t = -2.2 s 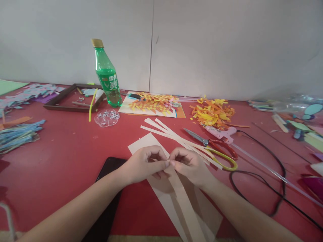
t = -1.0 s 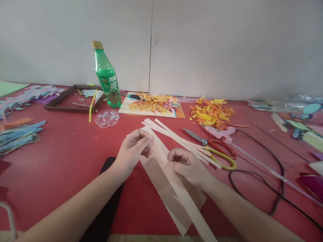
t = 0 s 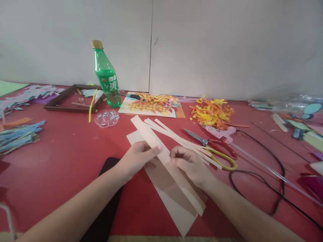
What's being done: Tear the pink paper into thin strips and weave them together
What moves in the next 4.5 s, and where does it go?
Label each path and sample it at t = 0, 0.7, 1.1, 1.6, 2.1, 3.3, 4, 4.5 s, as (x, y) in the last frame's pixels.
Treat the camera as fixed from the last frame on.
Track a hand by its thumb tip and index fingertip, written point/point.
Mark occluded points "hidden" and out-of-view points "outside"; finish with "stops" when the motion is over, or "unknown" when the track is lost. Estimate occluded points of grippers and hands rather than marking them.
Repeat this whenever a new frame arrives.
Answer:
long pale pink paper strip: (166, 159) (148, 140) (131, 133) (164, 166) (178, 171) (178, 184) (181, 199) (180, 199)
left hand: (163, 148)/(161, 153) (151, 135)/(150, 141) (132, 128)/(129, 135) (164, 149)/(162, 157) (171, 157)/(165, 160) (165, 150)/(160, 139) (172, 170)/(166, 166) (170, 159)/(166, 163)
right hand: (172, 160)/(174, 162) (171, 161)/(172, 162) (174, 159)/(176, 160) (175, 148)/(173, 160) (176, 161)/(178, 165) (171, 160)/(170, 155) (168, 162)/(172, 161) (168, 157)/(170, 162)

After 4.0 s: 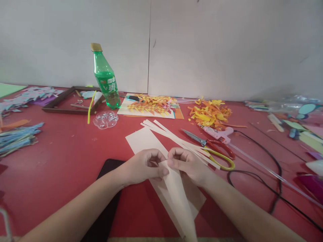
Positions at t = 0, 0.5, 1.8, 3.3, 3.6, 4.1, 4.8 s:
long pale pink paper strip: (180, 200) (178, 199) (180, 198) (177, 195) (177, 192) (175, 191) (178, 190)
left hand: (171, 171)/(165, 167) (169, 159)/(165, 164) (168, 156)/(164, 161) (167, 153)/(161, 161) (166, 152)/(160, 159) (167, 153)/(164, 158) (166, 151)/(162, 157)
right hand: (166, 162)/(170, 162) (167, 158)/(169, 163) (169, 156)/(169, 161) (170, 155)/(175, 162) (171, 153)/(178, 163) (171, 155)/(175, 163) (172, 153)/(179, 163)

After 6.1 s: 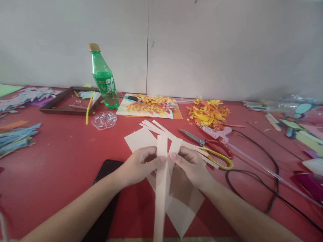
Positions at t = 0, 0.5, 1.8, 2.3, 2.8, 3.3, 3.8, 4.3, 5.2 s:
long pale pink paper strip: (162, 184) (163, 182) (166, 179) (166, 177) (166, 176) (168, 173) (168, 171) stops
left hand: (167, 156)/(167, 163) (166, 153)/(166, 158) (166, 156)/(168, 161) (168, 160)/(168, 167) (166, 156)/(167, 163) (168, 161)/(168, 169) (165, 158)/(166, 162) (168, 164)/(169, 169) (168, 163)/(169, 168)
right hand: (170, 155)/(169, 160) (167, 160)/(168, 164) (168, 160)/(168, 167) (168, 161)/(166, 165) (168, 160)/(165, 163) (170, 155)/(169, 164) (168, 157)/(171, 166) (169, 159)/(166, 164) (168, 161)/(168, 163)

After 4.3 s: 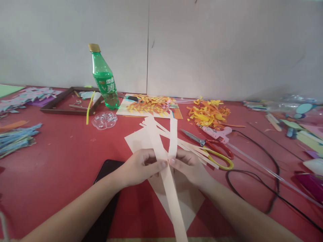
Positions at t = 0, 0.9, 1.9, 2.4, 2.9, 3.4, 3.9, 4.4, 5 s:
long pale pink paper strip: (167, 169) (168, 168) (170, 168) (169, 166) (168, 165) (170, 165) (170, 160) (170, 160) (172, 154)
left hand: (168, 164)/(169, 169) (168, 163)/(169, 168) (168, 165)/(168, 172) (167, 163)/(165, 169) (165, 160)/(161, 169) (168, 166)/(166, 172) (166, 160)/(163, 171) (168, 169)/(167, 172) (168, 165)/(164, 172)
right hand: (169, 159)/(166, 164) (168, 161)/(168, 163) (168, 161)/(167, 164) (169, 159)/(171, 164) (169, 160)/(168, 166) (170, 159)/(171, 167) (170, 158)/(173, 165) (169, 162)/(173, 171) (171, 158)/(178, 169)

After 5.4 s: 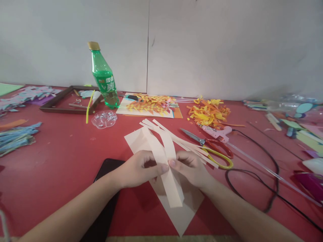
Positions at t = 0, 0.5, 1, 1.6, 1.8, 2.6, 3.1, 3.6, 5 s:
long pale pink paper strip: (171, 153) (171, 150) (172, 146) (170, 146) (170, 146) (173, 142) (172, 141) (173, 137) (170, 137)
left hand: (169, 168)/(167, 175) (168, 163)/(168, 170) (168, 161)/(163, 170) (168, 163)/(166, 169) (168, 162)/(166, 169) (166, 161)/(160, 169) (167, 161)/(162, 166) (169, 167)/(168, 171) (168, 157)/(166, 166)
right hand: (170, 161)/(171, 169) (170, 158)/(171, 167) (170, 155)/(174, 167) (167, 160)/(170, 166) (168, 158)/(170, 165) (169, 155)/(170, 162) (170, 155)/(171, 165) (172, 152)/(176, 168) (171, 154)/(171, 167)

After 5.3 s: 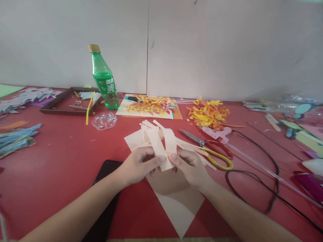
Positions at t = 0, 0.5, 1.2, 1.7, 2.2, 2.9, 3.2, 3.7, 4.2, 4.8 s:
long pale pink paper strip: (170, 138) (177, 133) (169, 148) (148, 134) (173, 140) (184, 151) (184, 151) (174, 148) (179, 163) (191, 158)
long pale pink paper strip: hidden (156, 145) (167, 184) stops
left hand: (168, 158)/(164, 166) (167, 163)/(162, 173) (160, 152)/(163, 142) (130, 127)/(128, 129) (145, 138)/(140, 135) (163, 161)/(163, 152) (163, 163)/(163, 157) (156, 152)/(155, 148) (166, 165)/(167, 162) (161, 158)/(163, 154)
right hand: (171, 155)/(173, 168) (176, 149)/(177, 165) (175, 168)/(178, 177) (180, 151)/(183, 158) (203, 133)/(207, 129) (167, 162)/(162, 159) (168, 162)/(162, 159) (184, 150)/(177, 147) (169, 163)/(164, 161) (169, 159)/(165, 159)

